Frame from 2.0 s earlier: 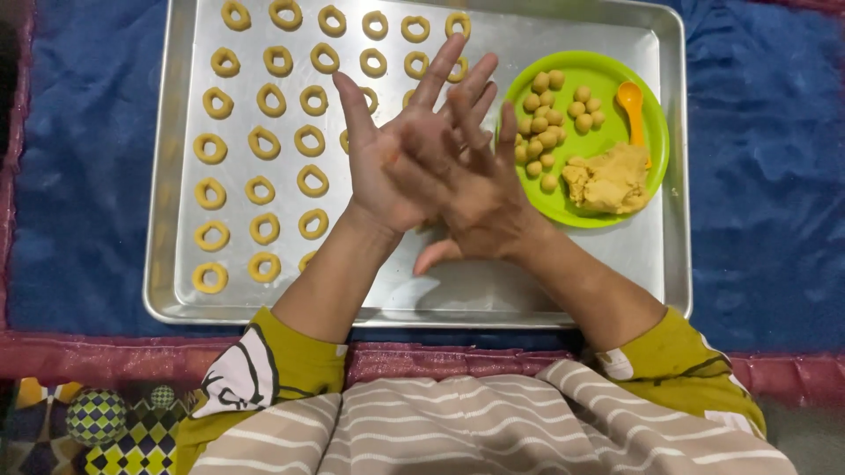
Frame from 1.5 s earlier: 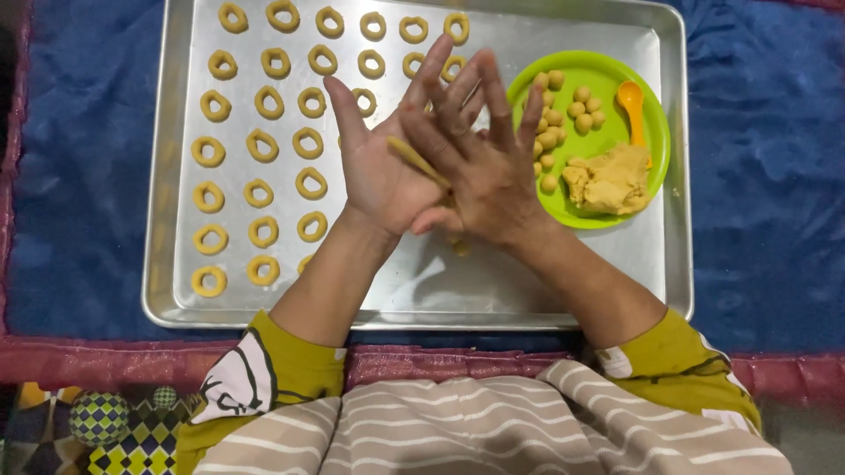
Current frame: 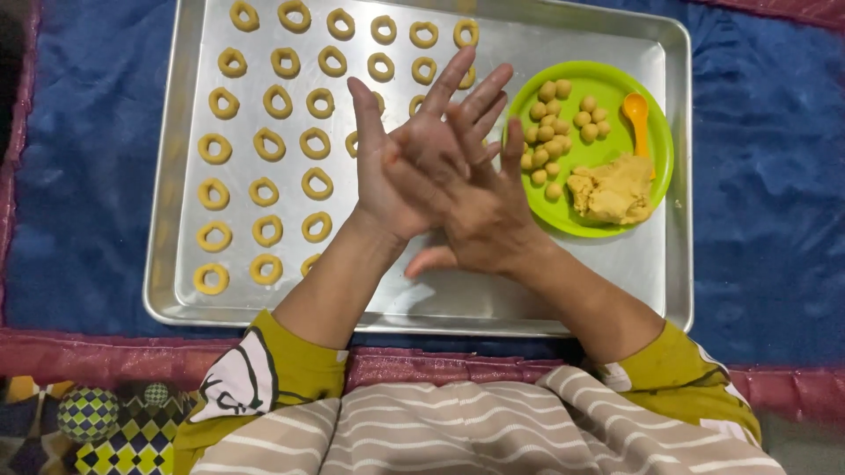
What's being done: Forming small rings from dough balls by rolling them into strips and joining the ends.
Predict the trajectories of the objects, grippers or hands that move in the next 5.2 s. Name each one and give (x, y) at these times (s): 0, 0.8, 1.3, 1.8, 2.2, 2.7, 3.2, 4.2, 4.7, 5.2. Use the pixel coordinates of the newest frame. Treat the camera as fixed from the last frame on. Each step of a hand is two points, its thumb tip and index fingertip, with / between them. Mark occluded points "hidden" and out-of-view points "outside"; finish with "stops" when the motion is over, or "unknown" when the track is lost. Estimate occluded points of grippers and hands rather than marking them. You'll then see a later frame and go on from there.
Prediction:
yellow dough strip shaped into a ring: hidden hidden (422, 161) (416, 177) (411, 190) (438, 159) (514, 124) (478, 134) stops
left hand: (349, 85)/(471, 54) (347, 84)/(472, 51) (350, 81)/(473, 48) (349, 82)/(470, 48) (352, 75)/(471, 46) (357, 78)/(489, 47) (496, 139)/(500, 138) (463, 121)/(471, 98) (471, 129)/(483, 115) (471, 136)/(482, 115)
right hand: (395, 271)/(384, 158) (404, 280)/(383, 172) (399, 243)/(408, 119) (400, 253)/(387, 140) (409, 291)/(379, 183) (440, 193)/(457, 80) (502, 129)/(496, 118) (500, 132)/(502, 109) (497, 116)/(496, 111) (475, 132)/(480, 120)

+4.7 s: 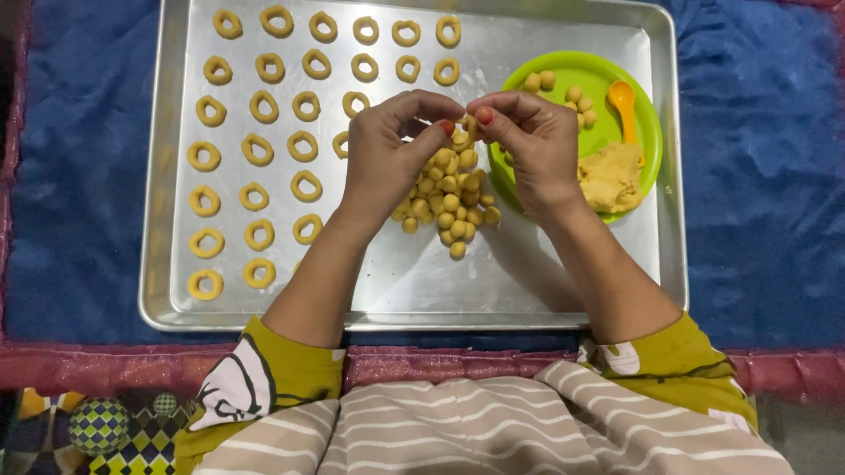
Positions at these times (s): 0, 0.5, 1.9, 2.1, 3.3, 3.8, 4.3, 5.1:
yellow dough strip shaped into a ring: (463, 135) (458, 134) (440, 114) stops
yellow dough piece shaped into a ring: hidden hidden hidden hidden hidden hidden (426, 193) (425, 160)
pile of small dough balls: (446, 193) (446, 193) (446, 193) (430, 198) (449, 258) (435, 270) stops
left hand: (448, 125)/(459, 111) (449, 133)/(459, 110) (399, 118)/(397, 114) (396, 139)/(394, 129) (428, 175)/(436, 162) (417, 146)/(432, 120) (369, 92)/(478, 77) (327, 102)/(447, 65)
right hand: (474, 111)/(473, 105) (453, 128)/(458, 116) (449, 126)/(451, 126) (445, 134)/(442, 129) (442, 202)/(446, 183) (462, 194)/(455, 196) (415, 201)/(423, 192) (389, 246)/(433, 119)

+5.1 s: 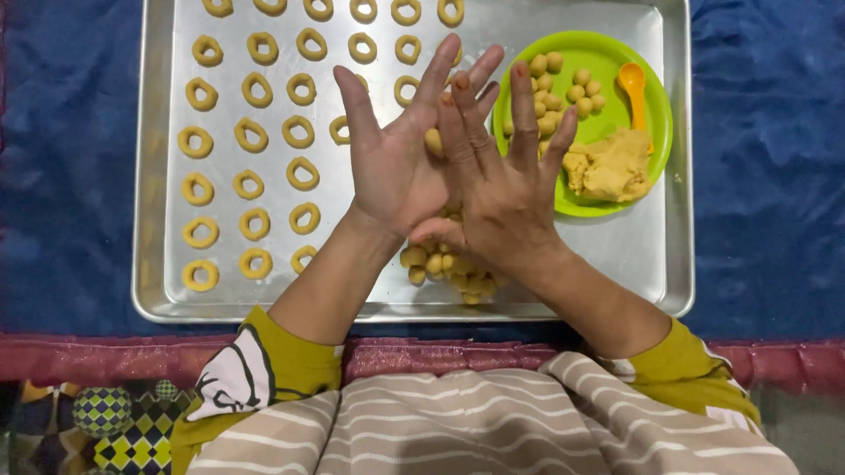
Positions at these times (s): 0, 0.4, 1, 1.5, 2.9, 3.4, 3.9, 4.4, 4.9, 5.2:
yellow dough piece shaped into a ring: (436, 142) (429, 148) (420, 156) (412, 162) (423, 149) (422, 152) (422, 156) stops
right hand: (397, 231)/(444, 99) (379, 285)/(381, 178) (384, 299)/(383, 180) (395, 268)/(406, 154) (396, 238)/(422, 118) (398, 263)/(413, 135) (400, 247)/(421, 123) (388, 277)/(387, 165) (392, 260)/(408, 132) (396, 251)/(423, 122)

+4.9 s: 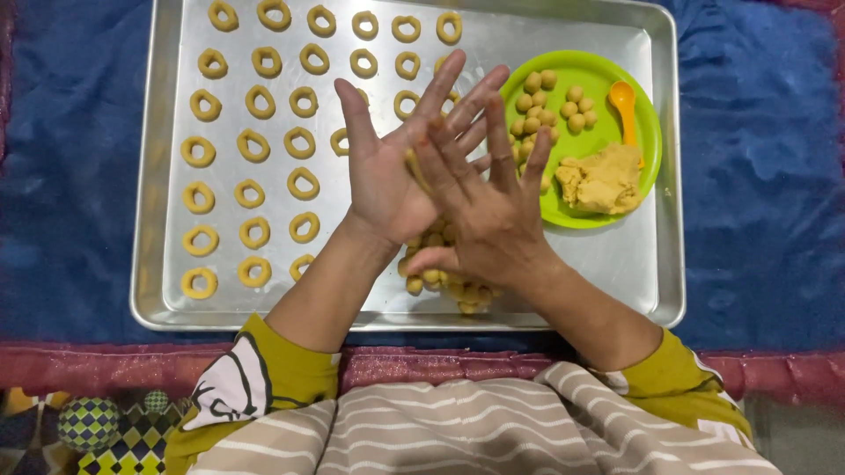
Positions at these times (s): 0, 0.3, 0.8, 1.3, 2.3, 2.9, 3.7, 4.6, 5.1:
yellow dough piece shaped into a ring: (417, 168) (423, 168) (401, 167) (400, 170) (398, 174) (423, 158) hidden (426, 164) (446, 166)
left hand: (337, 89)/(462, 56) (338, 88)/(465, 60) (339, 94)/(463, 59) (342, 90)/(465, 60) (344, 88)/(467, 58) (348, 87)/(471, 63) (343, 86)/(464, 57) (351, 90)/(473, 61) (387, 94)/(495, 68)
right hand: (391, 266)/(407, 141) (395, 258)/(422, 132) (388, 269)/(393, 158) (390, 290)/(386, 184) (392, 280)/(388, 176) (398, 244)/(420, 126) (393, 268)/(391, 161) (402, 251)/(424, 132) (427, 189)/(432, 141)

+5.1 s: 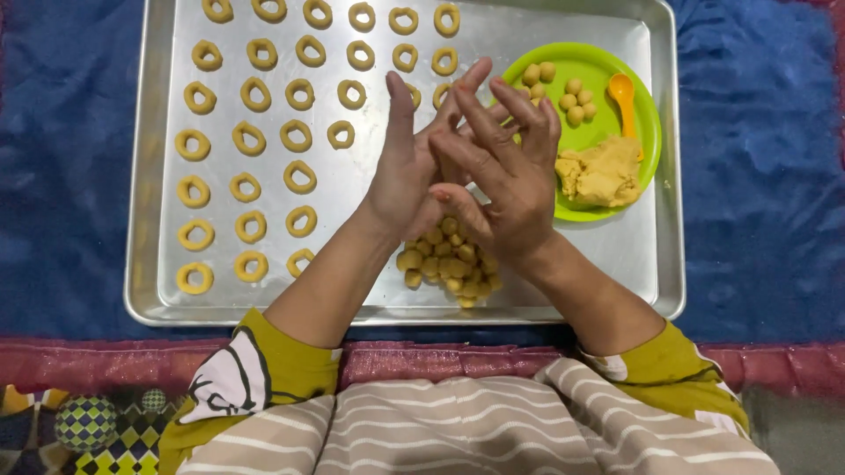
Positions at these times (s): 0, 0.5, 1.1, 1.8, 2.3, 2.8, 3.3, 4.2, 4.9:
yellow dough piece shaped into a ring: (442, 160) (465, 162) (478, 123) (481, 140) (478, 148) (436, 146) (389, 133) (380, 140) (377, 137)
small yellow dough piece: hidden hidden (438, 186) (438, 186) (438, 186) (438, 186) (438, 186) hidden (418, 148)
left hand: (384, 85)/(493, 60) (483, 130)/(492, 139) (457, 110)/(453, 74) (471, 135)/(479, 116) (467, 145)/(482, 130) (339, 46)/(317, 23) (326, 46)/(304, 25) (342, 48)/(325, 31) (334, 65)/(426, 38)
right hand: (424, 182)/(429, 134) (516, 127)/(526, 89) (497, 138)/(505, 107) (497, 132)/(505, 114) (484, 142)/(487, 127) (437, 145)/(439, 139) (393, 122)/(391, 123) (391, 125)/(383, 121) (422, 155)/(424, 137)

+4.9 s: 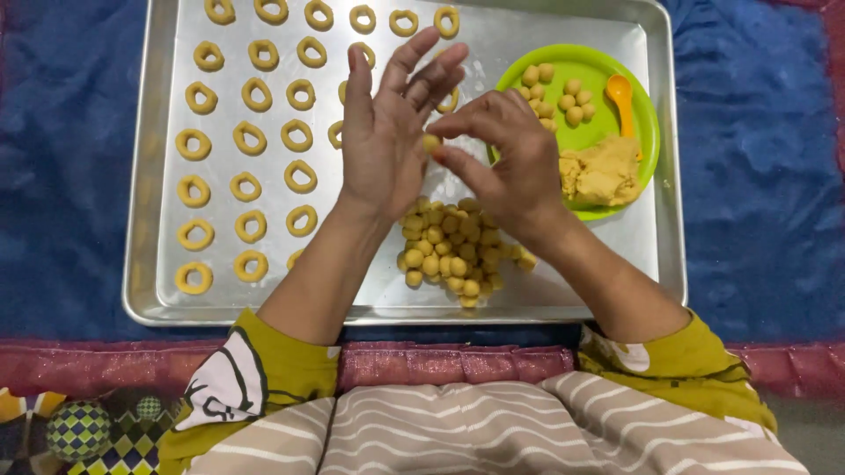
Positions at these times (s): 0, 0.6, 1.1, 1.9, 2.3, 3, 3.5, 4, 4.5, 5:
small yellow dough piece: (430, 144) hidden hidden (443, 151) (442, 150) (440, 149) (432, 154) (423, 158) (415, 163) (431, 155)
left hand: (350, 63)/(438, 36) (335, 87)/(448, 32) (347, 85)/(469, 52) (366, 83)/(487, 58) (354, 83)/(471, 61) (342, 78)/(468, 53) (339, 82)/(470, 49) (341, 74)/(462, 44) (343, 83)/(472, 47) (345, 77)/(470, 51)
right hand: (433, 152)/(435, 134) (396, 253)/(423, 134) (387, 292)/(400, 173) (406, 235)/(447, 108) (376, 280)/(392, 167) (411, 222)/(434, 109) (392, 271)/(406, 153) (390, 301)/(381, 189) (394, 270)/(411, 150) (406, 233)/(433, 120)

